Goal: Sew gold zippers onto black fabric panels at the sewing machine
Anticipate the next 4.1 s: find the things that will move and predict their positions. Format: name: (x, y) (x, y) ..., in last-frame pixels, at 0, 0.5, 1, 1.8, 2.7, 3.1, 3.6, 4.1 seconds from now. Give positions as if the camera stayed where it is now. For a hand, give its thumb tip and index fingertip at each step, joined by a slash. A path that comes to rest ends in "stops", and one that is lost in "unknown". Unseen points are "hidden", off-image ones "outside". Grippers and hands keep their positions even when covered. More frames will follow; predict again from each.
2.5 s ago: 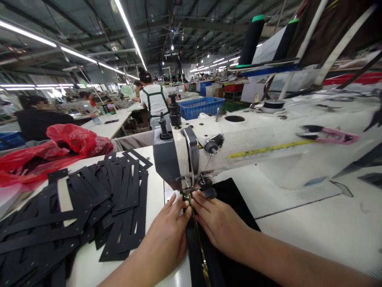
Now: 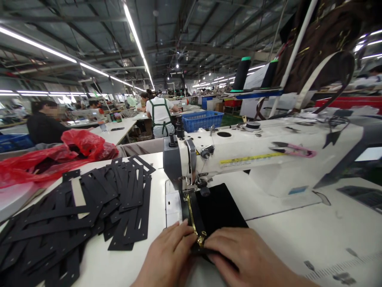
black fabric panel with gold zipper: (216, 217) (223, 231) (220, 222) (213, 218) (215, 214) (211, 202) (215, 209) (215, 208)
left hand: (192, 247)/(199, 237) (183, 262)/(199, 251) (188, 233)/(194, 217) (187, 223)/(193, 216) (179, 256)/(197, 238) (190, 246)/(188, 231) (185, 239)/(192, 240) (189, 238)/(195, 241)

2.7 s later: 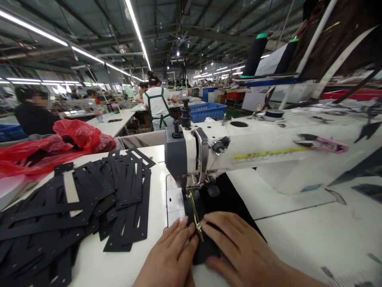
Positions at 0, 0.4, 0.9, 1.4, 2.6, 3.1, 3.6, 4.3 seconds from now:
black fabric panel with gold zipper: (221, 212) (216, 199) (221, 208) (222, 206) (217, 202) (215, 196) (213, 195) (212, 194)
left hand: (181, 257)/(201, 238) (194, 246)/(191, 230) (188, 238)/(195, 240) (193, 240)/(198, 241) (191, 214)/(195, 217) (191, 211)/(193, 211) (189, 205)/(192, 206) (188, 208)/(195, 205)
right hand: (210, 245)/(202, 227) (205, 219)/(205, 231) (206, 253)/(201, 251) (202, 238)/(189, 223) (200, 209)/(189, 200) (199, 205)/(188, 197) (197, 200)/(191, 198) (196, 198)/(194, 199)

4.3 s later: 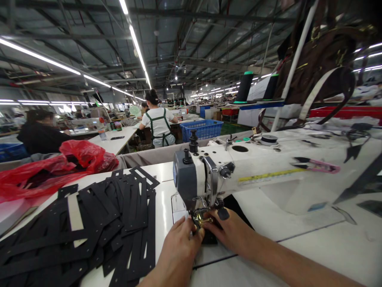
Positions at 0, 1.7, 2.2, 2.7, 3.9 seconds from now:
right hand: (206, 222)/(204, 223) (211, 240)/(197, 235) unknown

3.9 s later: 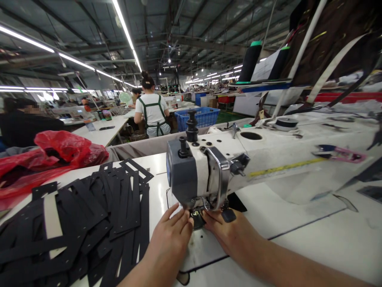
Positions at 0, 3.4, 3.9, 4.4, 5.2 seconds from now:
black fabric panel with gold zipper: (222, 207) (257, 248) (254, 252) (245, 262) (237, 244)
left hand: (193, 226)/(196, 225) outside/(282, 271) (239, 286)/(248, 273) (192, 237)/(196, 227) (188, 225)/(193, 228)

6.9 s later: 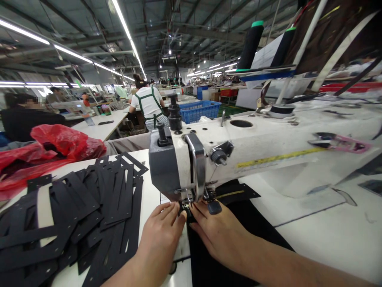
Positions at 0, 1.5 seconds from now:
right hand: (195, 220)/(187, 212) (197, 218)/(191, 199)

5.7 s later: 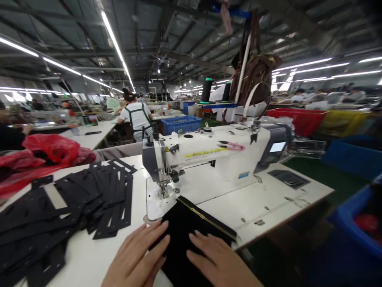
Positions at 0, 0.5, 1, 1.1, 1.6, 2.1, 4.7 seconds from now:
black fabric panel with gold zipper: (186, 243) (186, 241) (198, 219) (208, 216) (188, 234) (196, 224) hidden
black slotted zipper frame strip: (124, 167) (124, 167) (124, 167) (124, 167) (124, 167) (124, 167) (142, 173)
left hand: (153, 258)/(170, 240) (190, 214)/(192, 211) (196, 222)/(198, 213) (194, 201)/(198, 203) (162, 229)/(168, 224) (184, 255)/(170, 203) (149, 185)/(149, 181)
right hand: (194, 272)/(186, 252) (215, 226)/(214, 230) unknown

